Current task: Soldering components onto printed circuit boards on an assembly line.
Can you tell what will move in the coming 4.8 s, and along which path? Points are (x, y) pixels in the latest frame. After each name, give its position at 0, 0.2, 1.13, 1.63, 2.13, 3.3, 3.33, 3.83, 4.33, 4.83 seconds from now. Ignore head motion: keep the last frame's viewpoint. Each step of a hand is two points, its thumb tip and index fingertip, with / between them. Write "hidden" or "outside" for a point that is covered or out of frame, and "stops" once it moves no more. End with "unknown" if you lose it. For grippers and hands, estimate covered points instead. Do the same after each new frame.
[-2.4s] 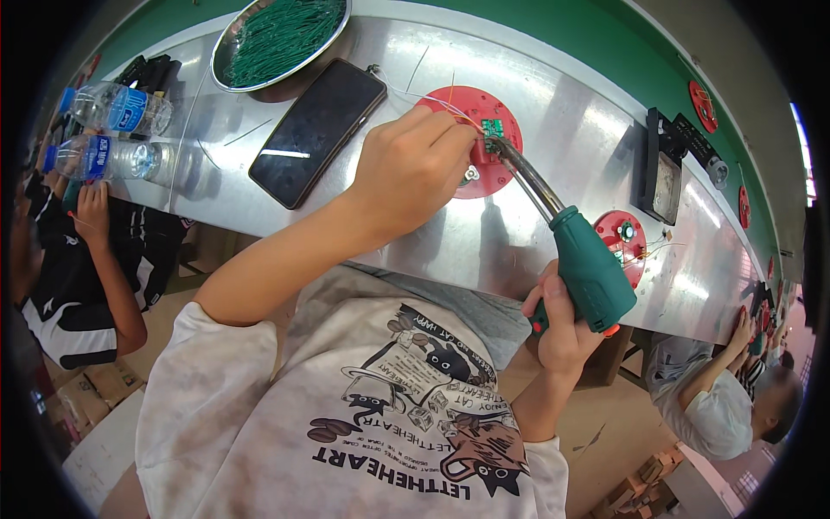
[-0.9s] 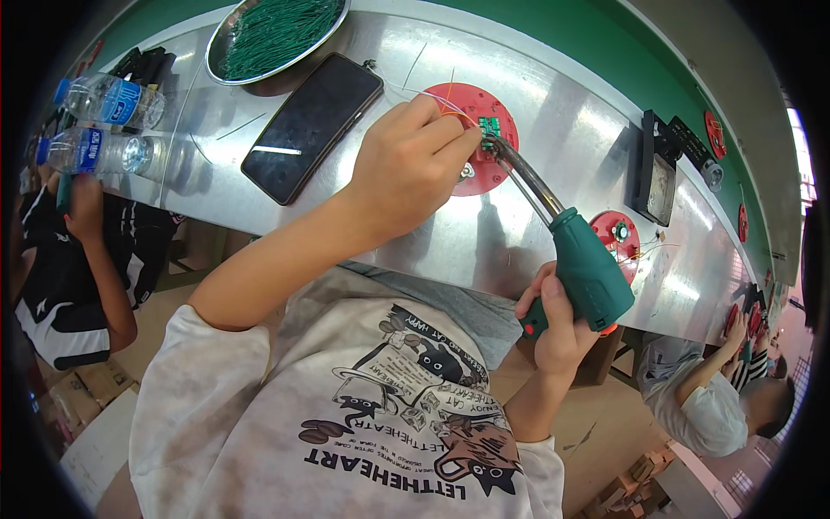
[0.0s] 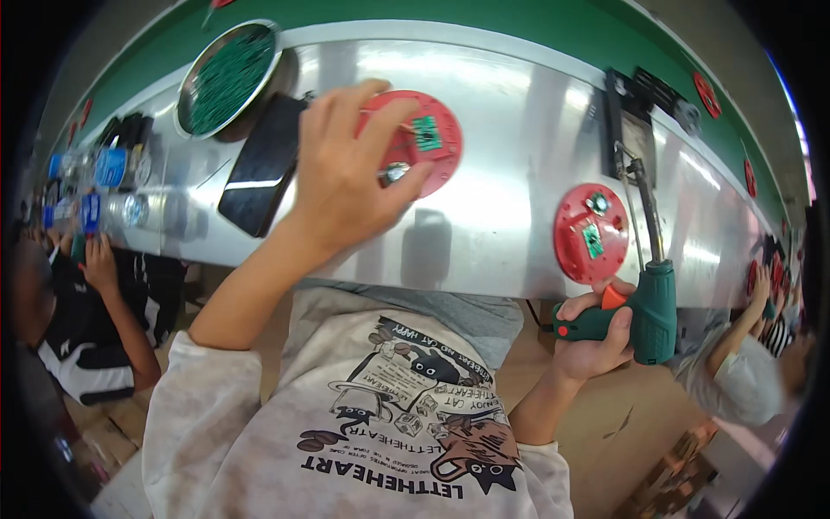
green soldering gun: (652, 305) (682, 340) (676, 331) (707, 355) (667, 320) (541, 296) (540, 297) (540, 297) (543, 292) (552, 285)
red disc with circuit board: (409, 143) (440, 129) outside stops
red disc with circuit board: (591, 234) (591, 234) (407, 163) (401, 165) stops
short green wire: hidden hidden hidden hidden (253, 45) (394, 167) stops
left hand: (413, 153)/(411, 113) (419, 113)/(452, 75) (429, 203)/(422, 158) (225, 55)/(219, 41) (244, 49)/(242, 39) (371, 175)/(374, 166) (372, 175)/(373, 168) stops
right hand: (629, 311)/(624, 278) (663, 340)/(653, 307) (658, 332)/(650, 299) (677, 333)/(681, 327) (634, 307)/(644, 293) (490, 309)/(502, 284) (489, 310)/(502, 285) (499, 318)/(504, 283) (505, 315)/(506, 293) (516, 306)/(513, 289)

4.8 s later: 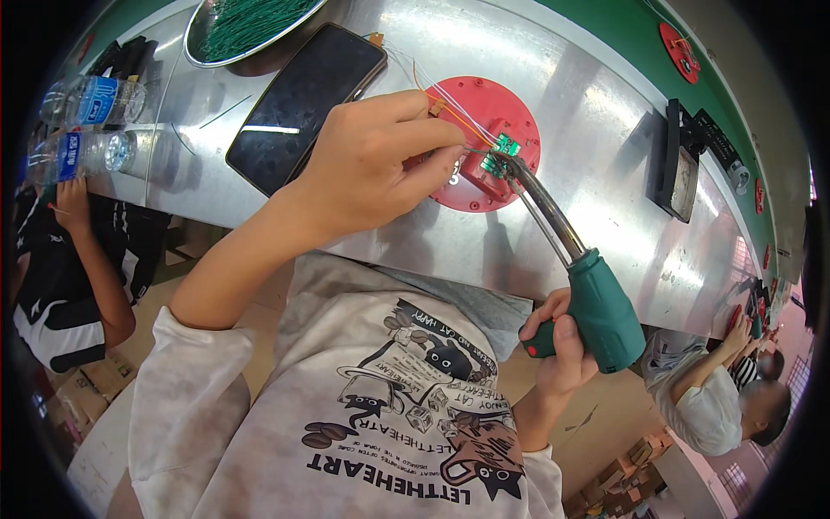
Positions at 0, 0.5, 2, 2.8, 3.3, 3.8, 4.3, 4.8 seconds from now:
green soldering gun: (600, 302) (600, 305) (597, 309) (618, 325) (654, 324) (660, 320) (600, 310) (627, 311)
right hand: (565, 318)/(559, 298) (568, 322)/(568, 282) (558, 321)/(566, 290) (585, 338)/(583, 294) (631, 331)/(621, 289) (638, 329)/(627, 287) (566, 324)/(570, 281) (596, 322)/(598, 281)

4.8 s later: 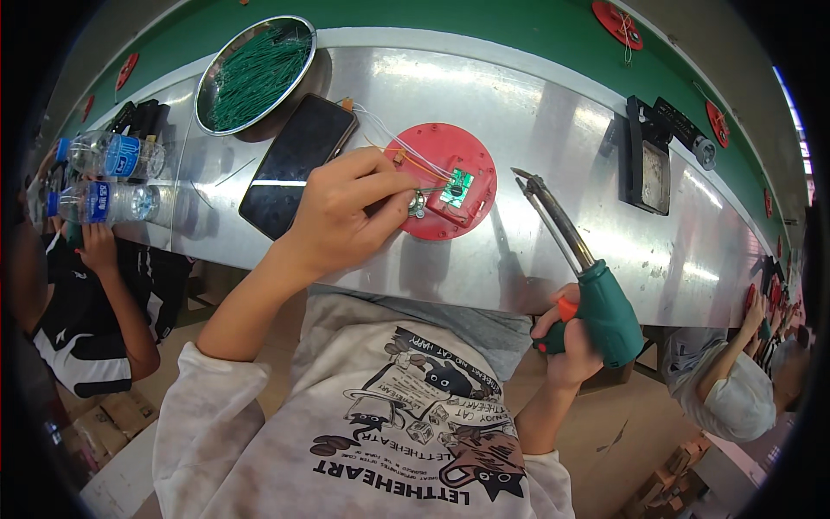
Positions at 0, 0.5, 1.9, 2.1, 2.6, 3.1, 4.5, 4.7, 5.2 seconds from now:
green soldering gun: (607, 309) (668, 322) (684, 332) (693, 327) (695, 325) (695, 326) (588, 272) (590, 273) (601, 276)
red disc with circuit board: (438, 182) (447, 172) (577, 6) stops
red disc with circuit board: (617, 23) (617, 23) (518, 152) (454, 159) (444, 160) stops
short green wire: hidden hidden hidden hidden hidden (297, 38) (456, 160) stops
left hand: (408, 197)/(414, 186) (435, 224)/(448, 214) (500, 142)/(501, 143) (415, 165)/(420, 168) (282, 44)/(283, 38) (306, 40)/(304, 38) (435, 171)/(441, 163) stops
right hand: (574, 323)/(576, 285) (647, 325)/(640, 296) (673, 331)/(668, 303) (681, 327)/(676, 302) (688, 318)/(677, 298) (690, 320)/(678, 297) (555, 300)/(559, 256) (554, 299)/(557, 263) (562, 302)/(567, 257)

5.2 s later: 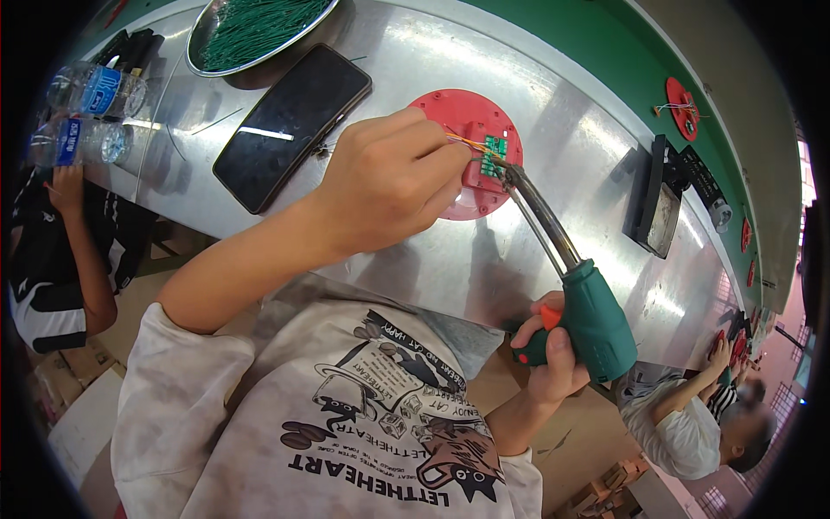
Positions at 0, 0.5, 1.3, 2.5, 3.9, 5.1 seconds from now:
green soldering gun: (595, 313) (591, 308) (696, 398) (643, 392) (643, 308) (644, 308)
red disc with circuit board: (460, 153) (460, 153) (473, 157) (691, 126) stops
red disc with circuit board: outside outside outside (656, 41) (434, 180) (439, 172)
left hand: (448, 167)/(452, 163) (445, 168)/(462, 154) (444, 168)/(458, 159) (627, 36)/(625, 10) (444, 161)/(417, 150) outside
right hand: (552, 331)/(565, 284) (549, 327)/(556, 287) (676, 387)/(687, 354) (626, 377)/(635, 362) (615, 317)/(619, 288) (611, 315)/(615, 288)

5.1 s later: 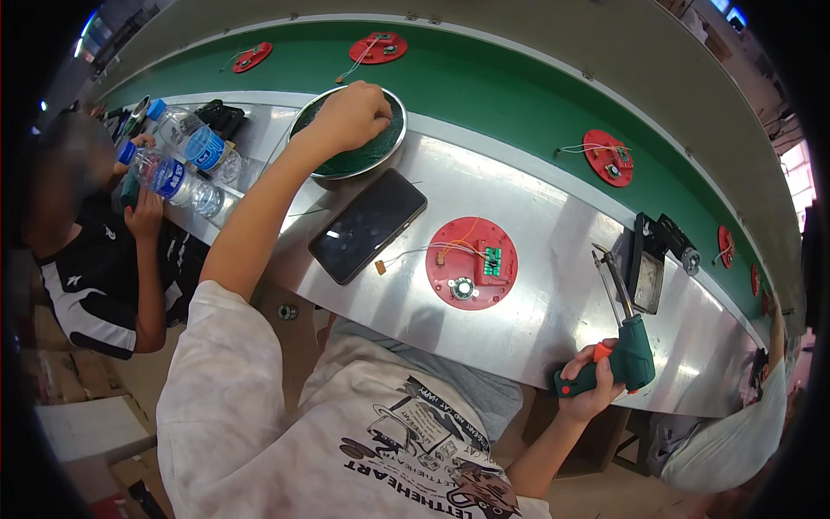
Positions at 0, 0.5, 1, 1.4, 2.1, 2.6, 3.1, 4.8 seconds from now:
green soldering gun: (633, 349) (629, 343) (568, 365) (560, 361) (563, 355) (569, 352) (582, 360) (564, 359)
short green wire: hidden (385, 72) (482, 256) (480, 254) (480, 254) (480, 255) stops
left hand: (384, 118)/(386, 114) (378, 83)/(379, 79) (471, 264)/(472, 257) (469, 261)/(468, 256) (469, 262)/(468, 256) (469, 260)/(470, 256) (467, 261)/(469, 256) (457, 274)/(453, 271)
right hand: (605, 359)/(608, 339) (605, 355)/(600, 335) (538, 375)/(546, 345) (529, 374)/(537, 347) (530, 369)/(539, 346) (539, 366)/(546, 341) (553, 371)/(563, 340) (534, 372)/(545, 342)

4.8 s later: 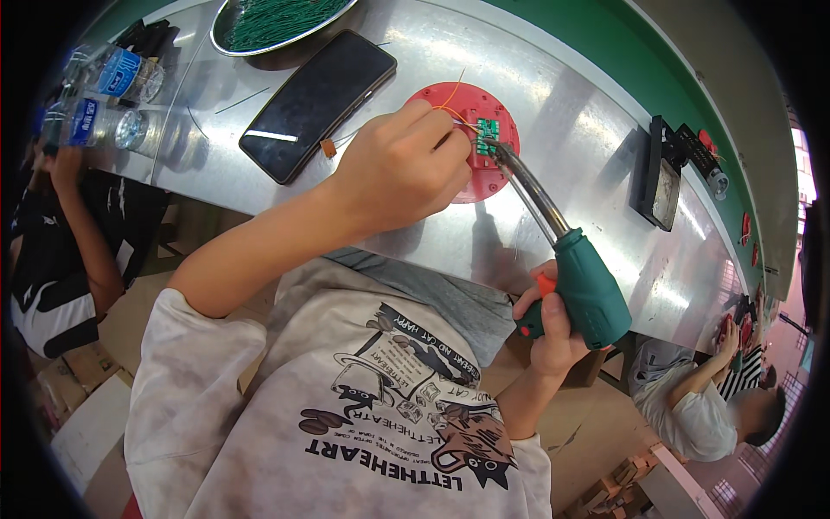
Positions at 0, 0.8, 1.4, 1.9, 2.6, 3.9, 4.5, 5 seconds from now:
green soldering gun: (589, 282) (596, 282) (592, 281) (591, 273) (620, 282) (659, 438) (674, 339) (668, 334)
red disc with circuit board: (594, 9) (594, 9) (594, 9) (594, 9) (594, 9) (594, 9) (734, 120) (700, 103)
left hand: (444, 163)/(439, 158) (444, 165)/(439, 160) (451, 157)/(444, 156) (454, 156)/(446, 153) (450, 156)/(447, 152) (617, 29)/(623, 6) (650, 73)/(652, 52) (607, 42)/(599, 33)
right hand: (551, 296)/(562, 256) (556, 296)/(571, 254) (554, 296)/(567, 257) (550, 291)/(561, 256) (593, 294)/(587, 262) (659, 403)/(676, 385) (658, 347)/(661, 328) (655, 354)/(661, 343)

